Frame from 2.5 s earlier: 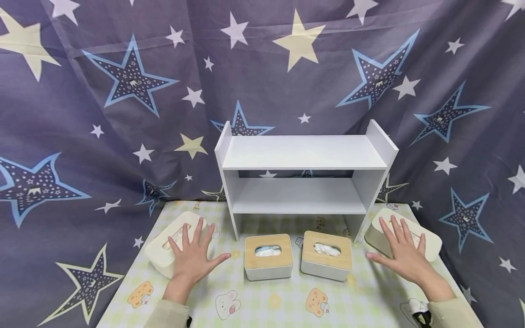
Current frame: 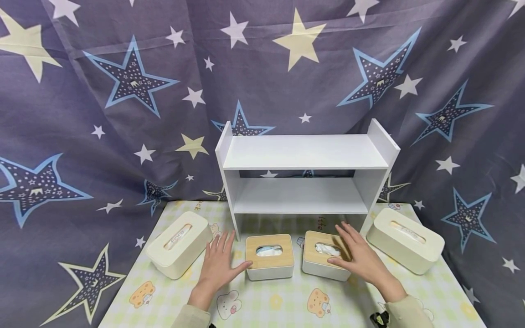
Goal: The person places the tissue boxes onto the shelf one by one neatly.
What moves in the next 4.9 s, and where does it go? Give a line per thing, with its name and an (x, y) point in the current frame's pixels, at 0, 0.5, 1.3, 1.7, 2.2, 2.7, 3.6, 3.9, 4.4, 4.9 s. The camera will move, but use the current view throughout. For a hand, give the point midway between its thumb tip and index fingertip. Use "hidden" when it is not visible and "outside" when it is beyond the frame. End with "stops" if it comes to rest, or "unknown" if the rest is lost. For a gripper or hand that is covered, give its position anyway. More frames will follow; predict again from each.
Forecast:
white tissue box with wooden lid: (269, 256) (269, 256) (269, 256) (268, 256) (267, 256) (267, 256) (266, 238) (268, 223) (270, 200) (267, 190)
left hand: (236, 245) (242, 247) (247, 252) (245, 250) (243, 252) (241, 256) (237, 240) (238, 226) (241, 201) (238, 188)
right hand: (325, 241) (311, 240) (287, 245) (280, 251) (281, 251) (282, 258) (285, 240) (287, 226) (289, 202) (283, 190)

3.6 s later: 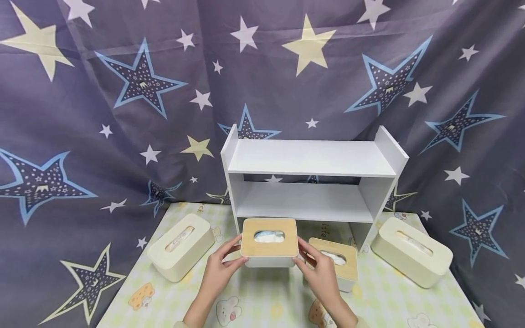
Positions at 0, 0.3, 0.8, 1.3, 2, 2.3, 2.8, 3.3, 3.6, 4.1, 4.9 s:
white tissue box with wooden lid: (269, 242) (272, 227) (275, 204) (272, 194) stops
left hand: (239, 244) (241, 230) (245, 205) (243, 191) (243, 194) (243, 202) (245, 216) (262, 235) (278, 242) (296, 248) (303, 257)
right hand: (288, 246) (291, 232) (293, 207) (288, 194) (287, 196) (289, 203) (298, 216) (313, 228) (327, 237) (346, 252) (347, 267)

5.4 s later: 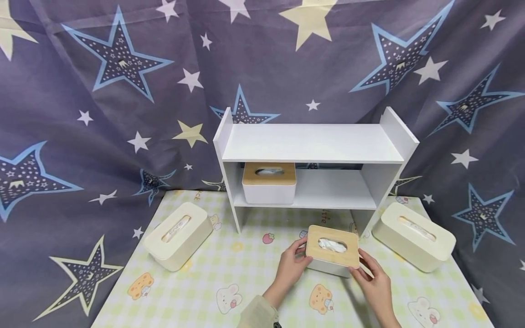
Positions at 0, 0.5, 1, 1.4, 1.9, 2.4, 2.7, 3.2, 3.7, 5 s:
white tissue box with wooden lid: (332, 251) (335, 247) (342, 235) (346, 218) (343, 193) (340, 185) stops
left hand: (303, 246) (305, 244) (308, 234) (311, 221) (310, 200) (310, 191) (311, 190) (310, 193) (308, 207) (336, 233)
right hand: (347, 256) (351, 253) (361, 243) (369, 224) (364, 196) (358, 184) (358, 183) (358, 185) (357, 201) (433, 243)

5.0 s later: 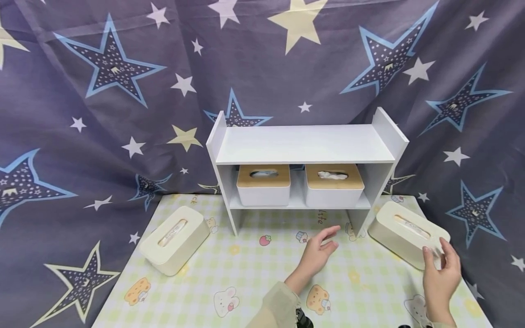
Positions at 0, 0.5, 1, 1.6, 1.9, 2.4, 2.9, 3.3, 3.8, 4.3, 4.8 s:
cream tissue box: (409, 234) (410, 234) (404, 236) (404, 237) (405, 241) (411, 247) (419, 245) (415, 236) (393, 222) (355, 195) (317, 158)
left hand: (331, 233) (329, 235) (350, 234) (366, 236) (369, 241) (370, 243) (371, 241) (362, 233) (337, 221) (302, 201) (263, 169)
right hand: (426, 241) (433, 245) (433, 247) (433, 249) (435, 255) (446, 264) (459, 262) (454, 260) (431, 250) (396, 219) (357, 173)

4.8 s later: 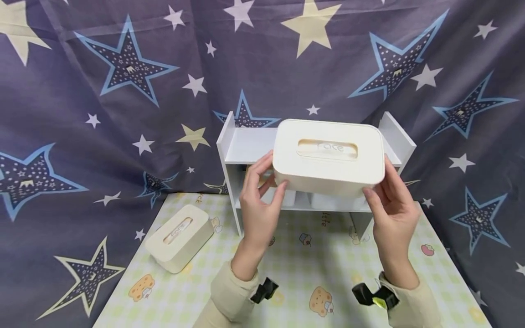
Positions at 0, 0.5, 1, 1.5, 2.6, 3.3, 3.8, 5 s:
cream tissue box: (328, 158) (295, 134) (282, 132) (279, 131) stops
left hand: (274, 168) (245, 145) (235, 138) (234, 137) (239, 150) (246, 184) (232, 215) (152, 252)
right hand: (366, 175) (331, 138) (314, 130) (309, 127) (301, 154) (293, 186) (278, 209) (243, 230)

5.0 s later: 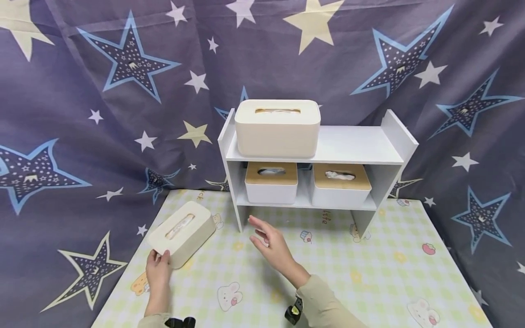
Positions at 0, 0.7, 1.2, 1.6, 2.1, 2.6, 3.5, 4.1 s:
cream tissue box: (182, 234) (191, 238) (194, 245) (206, 250) (225, 252) (250, 245) (329, 201) (382, 159)
left hand: (153, 248) (157, 250) (163, 258) (175, 265) (193, 265) (214, 257) (279, 217) (325, 174)
right hand: (243, 227) (220, 236) (221, 243) (231, 245) (252, 248) (280, 247) (369, 218) (422, 169)

